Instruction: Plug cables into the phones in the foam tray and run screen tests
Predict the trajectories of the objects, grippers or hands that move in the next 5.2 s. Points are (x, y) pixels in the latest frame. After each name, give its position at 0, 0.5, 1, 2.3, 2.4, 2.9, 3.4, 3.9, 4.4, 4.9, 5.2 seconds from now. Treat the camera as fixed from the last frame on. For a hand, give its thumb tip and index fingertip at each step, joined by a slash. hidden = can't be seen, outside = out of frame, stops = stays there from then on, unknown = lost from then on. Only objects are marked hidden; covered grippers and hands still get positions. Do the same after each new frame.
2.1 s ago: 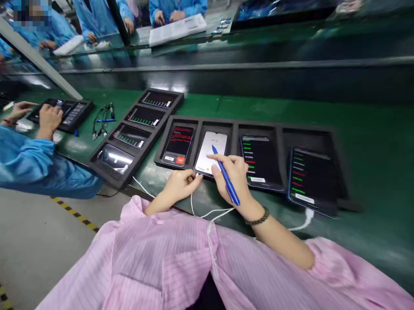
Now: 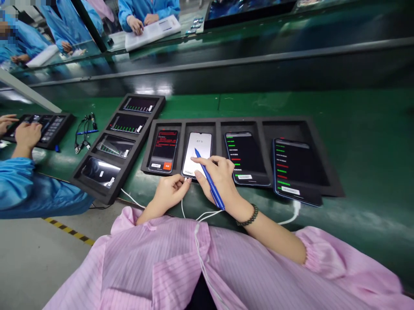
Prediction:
blue stylus pen: (210, 180) (211, 180) (214, 173) (229, 192) (233, 195) (225, 190) (214, 177) (212, 170) (177, 142) (171, 137) (171, 136)
white earphone cable: (202, 215) (202, 215) (200, 215) (204, 215) (205, 217) (205, 216) (206, 216) (198, 223) (195, 222) (190, 221) (189, 220)
left hand: (190, 180)/(185, 188) (190, 180)/(184, 189) (190, 181)/(183, 190) (190, 182)/(183, 189) (190, 182)/(183, 189) (189, 181)/(183, 189) (188, 181)/(184, 191) (157, 181)/(156, 197) (151, 175)/(150, 190) (155, 170)/(158, 185) (157, 176)/(160, 187)
right hand: (198, 170)/(192, 159) (196, 171)/(192, 158) (202, 166)/(200, 153) (212, 173)/(202, 170) (213, 173)/(205, 172) (208, 173)/(202, 173) (197, 177)/(199, 162) (198, 170)/(200, 158) (162, 137)/(170, 136) (158, 133)/(164, 132) (158, 131)/(164, 132)

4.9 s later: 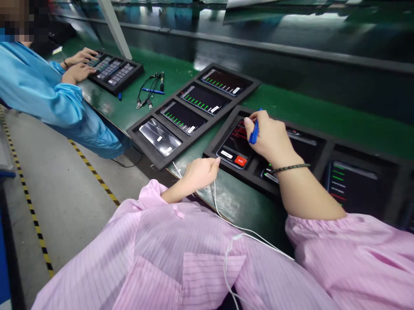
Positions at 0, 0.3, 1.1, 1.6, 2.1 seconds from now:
blue stylus pen: (256, 130) (257, 129) (298, 121) (366, 171) hidden
white earphone cable: (246, 230) (245, 228) (264, 242) (249, 278) outside
left hand: (219, 159)/(212, 175) (219, 166)/(213, 178) (230, 208)/(240, 202) (255, 272)/(264, 281) unknown
right hand: (244, 119)/(246, 121) (246, 117)/(245, 121) (281, 110)/(276, 113) unknown

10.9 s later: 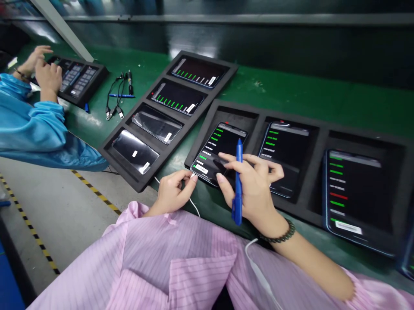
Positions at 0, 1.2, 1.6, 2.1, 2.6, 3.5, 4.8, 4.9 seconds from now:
blue stylus pen: (239, 183) (233, 180) (239, 184) (232, 179) (239, 179) (236, 180) (223, 177) (224, 176)
white earphone cable: (249, 244) (251, 262) (252, 262) (252, 262) (250, 261) (255, 268) (235, 250) (236, 250)
left hand: (194, 177)/(195, 179) (195, 178)/(193, 178) (194, 178)/(193, 178) (194, 178)/(193, 178) (194, 178)/(193, 178) (192, 182)/(192, 186) (197, 183)/(188, 186) (196, 184)/(189, 186)
right hand: (218, 173)/(221, 168) (221, 170)/(219, 158) (224, 172)/(220, 162) (220, 171)/(217, 157) (227, 169)/(224, 158) (222, 171)/(218, 160) (214, 169)/(210, 157) (215, 169)/(210, 158)

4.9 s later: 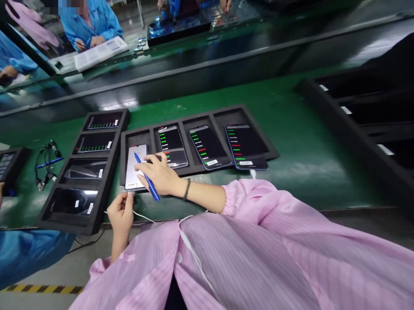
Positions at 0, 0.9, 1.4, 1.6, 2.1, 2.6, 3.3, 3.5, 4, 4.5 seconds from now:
blue stylus pen: (147, 177) (210, 190) (267, 184) (266, 179) (251, 193) (157, 203) (168, 185) stops
white earphone cable: (182, 222) (184, 217) (200, 225) (200, 227) (201, 231) (167, 236) (150, 221) (149, 217) stops
white USB charging cable: (254, 176) (254, 176) (233, 208) (236, 205) (230, 220) (157, 232) (156, 207) (156, 205) (158, 204) (161, 204)
right hand: (136, 176)/(133, 171) (191, 180)/(192, 184) (244, 180)/(259, 181) (242, 178)/(261, 177) (228, 190)/(243, 188) (143, 203)/(149, 207) (143, 183)/(147, 189) (144, 182)/(148, 189) stops

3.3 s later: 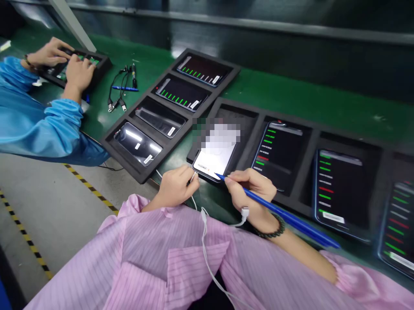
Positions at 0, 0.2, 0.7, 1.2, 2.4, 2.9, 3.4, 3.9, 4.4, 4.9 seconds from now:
blue stylus pen: (277, 211) (274, 208) (274, 211) (277, 212) (280, 216) (225, 188) (237, 198) (252, 208) (239, 203) (233, 192)
white earphone cable: (204, 215) (205, 211) (204, 209) (205, 209) (206, 209) (203, 218) (204, 230) (209, 239) (214, 242) (231, 256)
white USB charging cable: (241, 223) (238, 220) (239, 219) (240, 221) (241, 223) (229, 220) (236, 223) (243, 227) (243, 231) (249, 242)
left hand: (195, 174)/(189, 184) (196, 174)/(189, 184) (196, 174)/(190, 184) (197, 174)/(189, 184) (198, 174)/(189, 185) (197, 175)/(191, 182) (197, 176)/(190, 182) (197, 175)/(190, 181) (195, 176)/(189, 182) (213, 198)/(184, 202)
right hand: (225, 177)/(228, 187) (224, 175)/(227, 188) (224, 176)/(228, 190) (225, 177)/(229, 192) (227, 180)/(233, 195) (205, 171)/(202, 162) (211, 180)/(211, 169) (227, 190)/(224, 179) (219, 185)/(217, 175) (219, 176)/(220, 166)

